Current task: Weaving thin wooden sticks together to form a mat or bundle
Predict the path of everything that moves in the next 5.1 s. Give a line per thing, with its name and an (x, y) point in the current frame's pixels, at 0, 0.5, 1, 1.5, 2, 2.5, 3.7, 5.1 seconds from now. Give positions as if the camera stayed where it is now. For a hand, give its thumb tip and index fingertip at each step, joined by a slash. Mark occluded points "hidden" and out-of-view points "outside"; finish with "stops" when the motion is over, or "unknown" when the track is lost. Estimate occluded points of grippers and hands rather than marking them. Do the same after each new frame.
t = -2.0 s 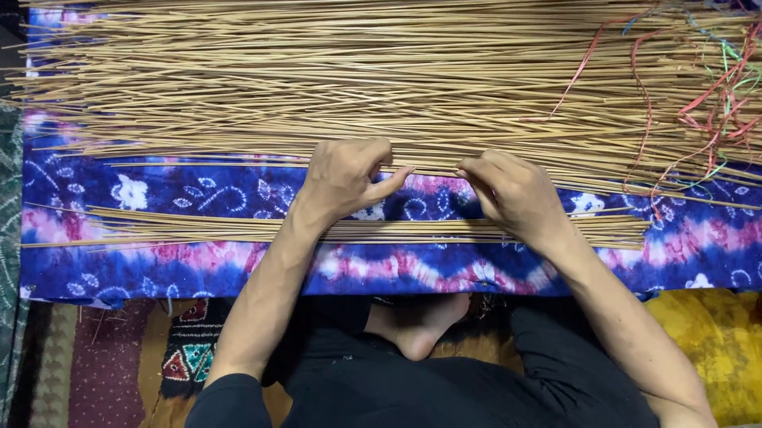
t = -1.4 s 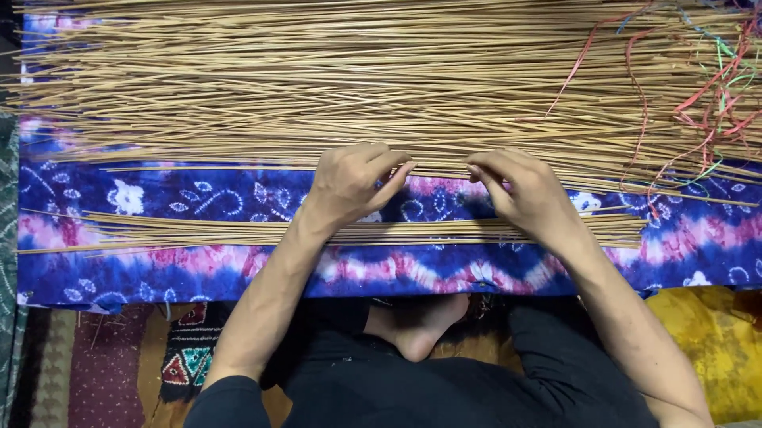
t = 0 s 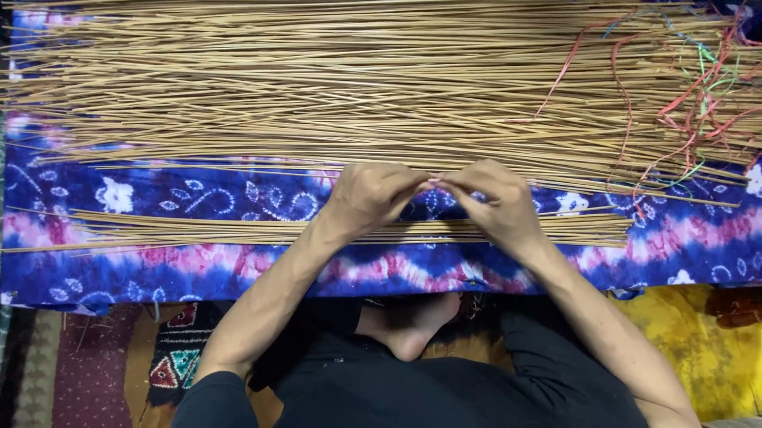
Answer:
thin wooden stick: (423, 180) (432, 182) (417, 169) (373, 168) (351, 172) (379, 175) (391, 158) (413, 160)
left hand: (424, 183)/(427, 182) (427, 186)/(431, 187) (404, 166)/(407, 165) (392, 166)/(398, 165) (399, 171)/(405, 167) (407, 181)/(412, 178) (388, 154)/(391, 153) (386, 160)/(391, 161)
right hand: (445, 186)/(441, 181) (452, 189)/(447, 189) (494, 183)/(483, 171) (454, 172)/(450, 168) (452, 177)/(447, 171) (434, 184)/(427, 177) (465, 167)/(456, 162) (468, 172)/(457, 166)

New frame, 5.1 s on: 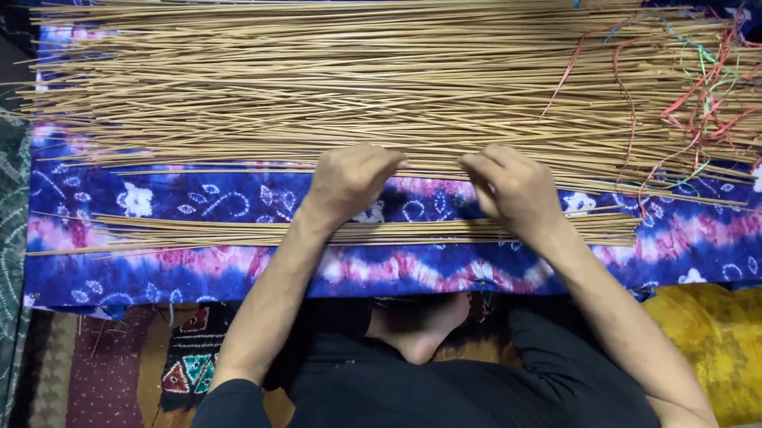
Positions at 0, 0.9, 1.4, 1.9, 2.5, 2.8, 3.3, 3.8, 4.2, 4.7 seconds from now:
thin wooden stick: (423, 162) (434, 173) (436, 162) (440, 168) (442, 160) (444, 171) (444, 162) (449, 173) (442, 174) (420, 184)
left hand: (397, 162)/(401, 163) (421, 169)/(431, 156) (384, 142)/(388, 132) (412, 162)/(416, 156) (401, 155)/(404, 148) (420, 166)/(421, 163) (395, 150)/(397, 143) (419, 173)/(422, 164) (418, 173)/(420, 161) (430, 186)/(434, 179)
right hand: (476, 173)/(465, 167) (445, 174)/(433, 173) (466, 163)/(457, 158) (452, 168)/(444, 165) (464, 161)/(455, 157) (446, 172)/(442, 168) (462, 163)/(454, 160) (450, 174)/(442, 169) (456, 177)/(445, 173) (448, 188)/(435, 184)

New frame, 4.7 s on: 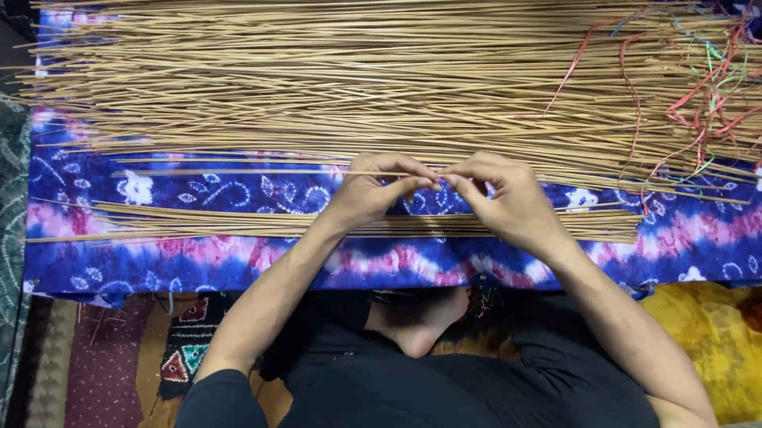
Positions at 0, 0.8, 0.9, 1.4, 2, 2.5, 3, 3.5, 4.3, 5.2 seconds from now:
thin wooden stick: (423, 176) (363, 164) (338, 152) (297, 163) (273, 162) (248, 163) (235, 191) (217, 183) (209, 193) (199, 193)
left hand: (433, 178)/(438, 172) (421, 171)/(424, 162) (409, 161)/(412, 150) (419, 169)/(422, 158) (416, 168)/(421, 157) (416, 169)/(418, 157) (431, 192)/(435, 180) (425, 185)/(430, 174) (426, 188)/(432, 178) (427, 191)/(432, 182)
right hand: (452, 180)/(438, 177) (457, 168)/(445, 165) (469, 161)/(461, 160) (468, 162)/(458, 163) (465, 161)/(457, 159) (471, 163)/(465, 159) (452, 180)/(447, 177) (457, 171)/(452, 170) (463, 172)/(458, 170) (456, 182)/(453, 166)

